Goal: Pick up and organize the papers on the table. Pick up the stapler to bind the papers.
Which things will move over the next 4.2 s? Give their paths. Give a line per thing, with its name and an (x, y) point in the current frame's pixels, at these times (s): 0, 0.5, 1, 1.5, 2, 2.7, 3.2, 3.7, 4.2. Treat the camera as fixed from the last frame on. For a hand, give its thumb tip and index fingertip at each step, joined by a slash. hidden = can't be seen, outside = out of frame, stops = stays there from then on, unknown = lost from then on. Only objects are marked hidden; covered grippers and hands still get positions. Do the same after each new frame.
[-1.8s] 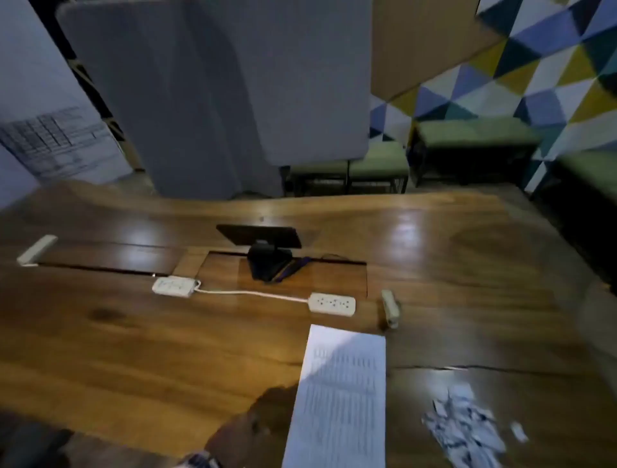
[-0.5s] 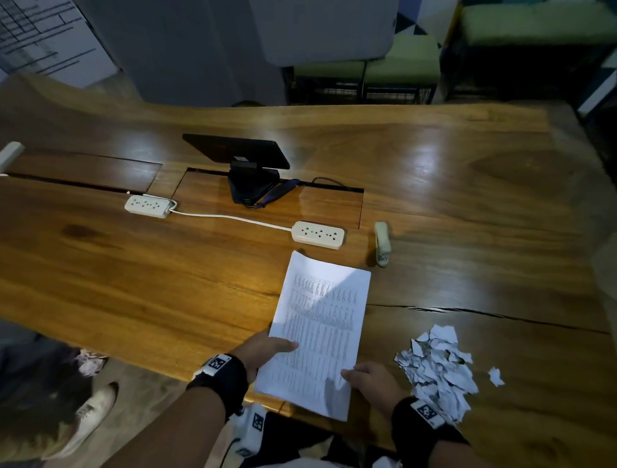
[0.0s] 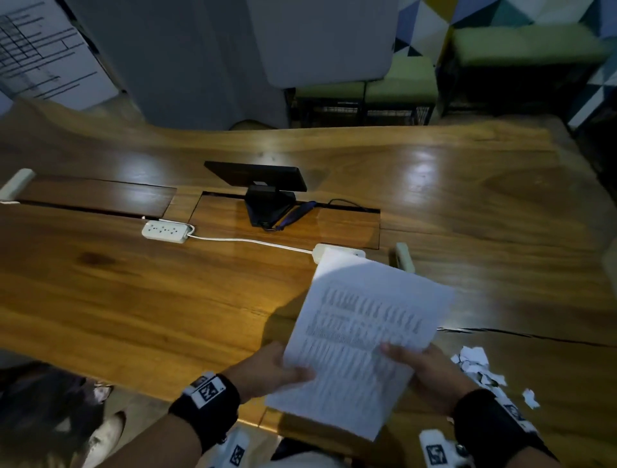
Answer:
stack of printed papers: (355, 338) (373, 306) (354, 325) (320, 330) (342, 322) (341, 344) (361, 376) (356, 400) (359, 400)
beige stapler: (405, 259) (405, 259) (405, 259) (398, 256) (413, 311) (474, 341) (475, 292) (422, 306) (421, 308)
left hand: (318, 370)/(315, 356) (335, 308)/(333, 292) (321, 322)/(323, 317) (290, 323)/(285, 325) (313, 318)/(314, 317) (313, 342)/(314, 345) (337, 370)/(332, 362) (345, 380)/(336, 382) (344, 377)/(329, 389)
right hand: (381, 350)/(376, 338) (384, 324)/(389, 308) (413, 330)/(406, 315) (400, 261)/(406, 266) (415, 295)/(419, 306) (463, 319)/(465, 306) (477, 257)/(462, 256) (422, 253)/(413, 274) (428, 246)/(412, 289)

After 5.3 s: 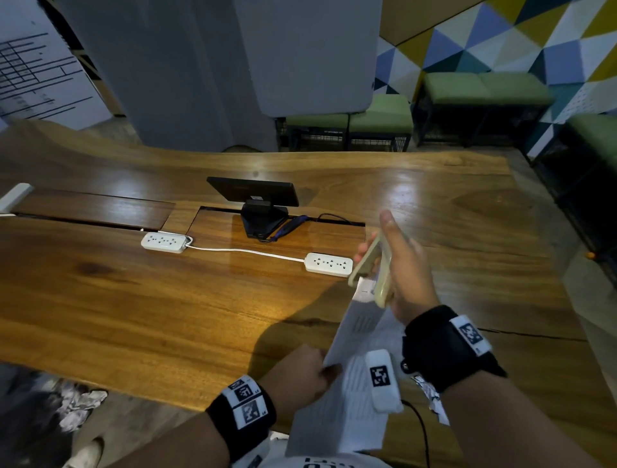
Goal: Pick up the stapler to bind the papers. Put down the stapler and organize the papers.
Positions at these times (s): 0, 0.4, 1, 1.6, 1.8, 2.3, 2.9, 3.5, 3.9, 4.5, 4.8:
stack of printed papers: (349, 381) (348, 366) (307, 346) (326, 327) (336, 335) (332, 348) stops
beige stapler: (377, 265) (420, 261) (386, 267) (384, 275) stops
left hand: (340, 364)/(326, 376) (328, 362)/(325, 360) (286, 347)/(291, 339) (309, 323)/(314, 311) (320, 326)/(321, 316) (300, 354)/(297, 347) (301, 379)/(288, 349) outside outside outside/(593, 458) outside
right hand: (384, 216)/(370, 236) (426, 254)/(430, 251) (385, 268)/(385, 272) (370, 315)/(360, 322) (368, 348)/(361, 343) (358, 365)/(365, 354) outside outside outside outside outside

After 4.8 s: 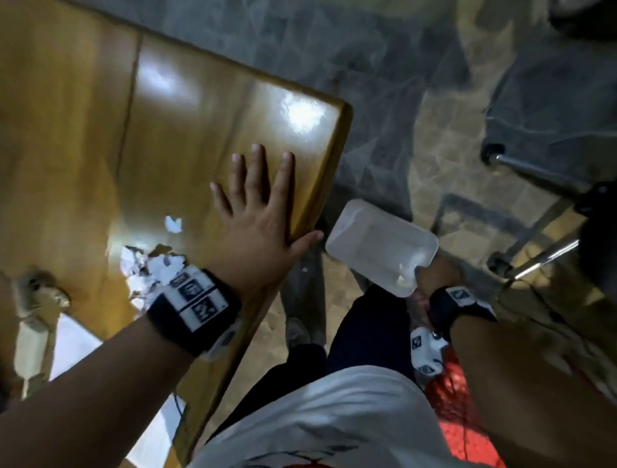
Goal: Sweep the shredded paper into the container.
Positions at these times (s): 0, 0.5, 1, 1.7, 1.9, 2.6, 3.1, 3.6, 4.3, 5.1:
pile of shredded paper: (150, 275) (150, 275) (150, 275) (150, 275) (150, 275) (150, 275) (171, 295) (164, 304) (152, 307) (140, 314)
white plastic container: (381, 247) (360, 346) (278, 417) (296, 365) (308, 353) (293, 372) (305, 365) (305, 363) (285, 345) (294, 354)
left hand: (323, 233)/(281, 156) (286, 359)/(284, 311) outside (301, 448)/(307, 439) (314, 449)/(317, 441) (272, 419)/(272, 430) (280, 413)/(283, 419) (279, 416)/(294, 414) (277, 397)/(278, 394) (279, 404)/(283, 401)
right hand: (416, 269)/(418, 276) (412, 323)/(423, 338) (321, 406)/(342, 409) (292, 313)/(326, 309) (327, 304)/(339, 307) (213, 328)/(241, 321) (212, 316)/(202, 316) (212, 319)/(190, 318) (245, 338)/(236, 349) (204, 332)/(180, 329)

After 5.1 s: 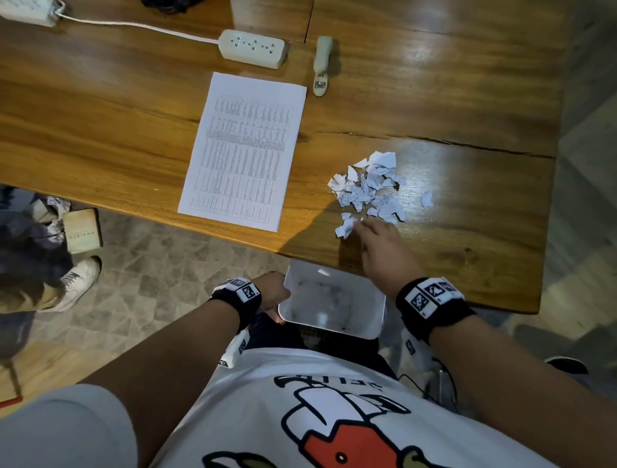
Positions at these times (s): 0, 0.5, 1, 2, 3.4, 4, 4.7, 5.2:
pile of shredded paper: (367, 191) (368, 187) (367, 182) (364, 203) (381, 170) stops
white plastic container: (333, 300) (326, 302) (332, 301) (330, 302) (325, 302) (327, 304) (322, 303) (320, 304)
left hand: (288, 298)/(288, 300) (285, 294)/(283, 298) (284, 304)/(285, 307) (282, 292)/(283, 292) stops
right hand: (370, 248)/(356, 222) (357, 290)/(337, 268) (380, 245)/(376, 208) (360, 260)/(341, 241) (336, 289)/(334, 275) (351, 270)/(337, 256) (342, 287)/(333, 253) (337, 304)/(338, 268)

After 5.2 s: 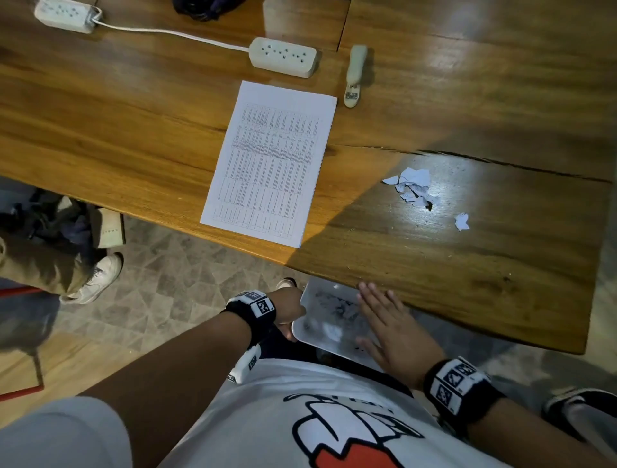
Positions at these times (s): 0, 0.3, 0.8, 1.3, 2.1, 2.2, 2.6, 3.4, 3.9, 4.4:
pile of shredded paper: (413, 187) (413, 187) (413, 187) (413, 187) (413, 187) (413, 187) (404, 185) (350, 312) (350, 316) (350, 320)
white plastic container: (339, 323) (352, 324) (345, 323) (339, 319) (349, 324) (355, 326) (359, 326) (359, 327) (354, 325) (353, 328)
left hand: (300, 309)/(299, 308) (300, 313)/(302, 313) (295, 314)/(292, 315) (298, 309)/(297, 310) (306, 311)/(304, 308) (306, 310)/(304, 309) (307, 310)/(304, 309) (305, 310)/(306, 312) (307, 315)/(306, 322) (309, 324)/(311, 325)
right hand: (360, 328)/(362, 289) (374, 238)/(390, 205) (355, 274)/(357, 243) (358, 337)/(346, 306) (398, 341)/(379, 304) (416, 302)/(403, 264) (414, 202)/(411, 171) (393, 213)/(386, 177) (408, 312)/(404, 268) (384, 306)/(371, 269)

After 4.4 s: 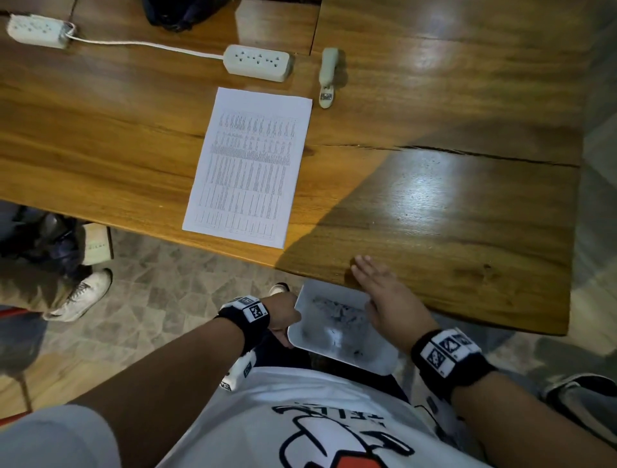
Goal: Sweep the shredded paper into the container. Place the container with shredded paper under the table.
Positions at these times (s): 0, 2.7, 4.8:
pile of shredded paper: (339, 318) hidden (400, 329)
white plastic container: (342, 326) (333, 317) (393, 330)
left hand: (298, 325)/(301, 326) (291, 310)/(290, 314) (282, 166)/(322, 144)
right hand: (369, 301)/(354, 265) (324, 333)/(317, 301) (400, 362)/(391, 363)

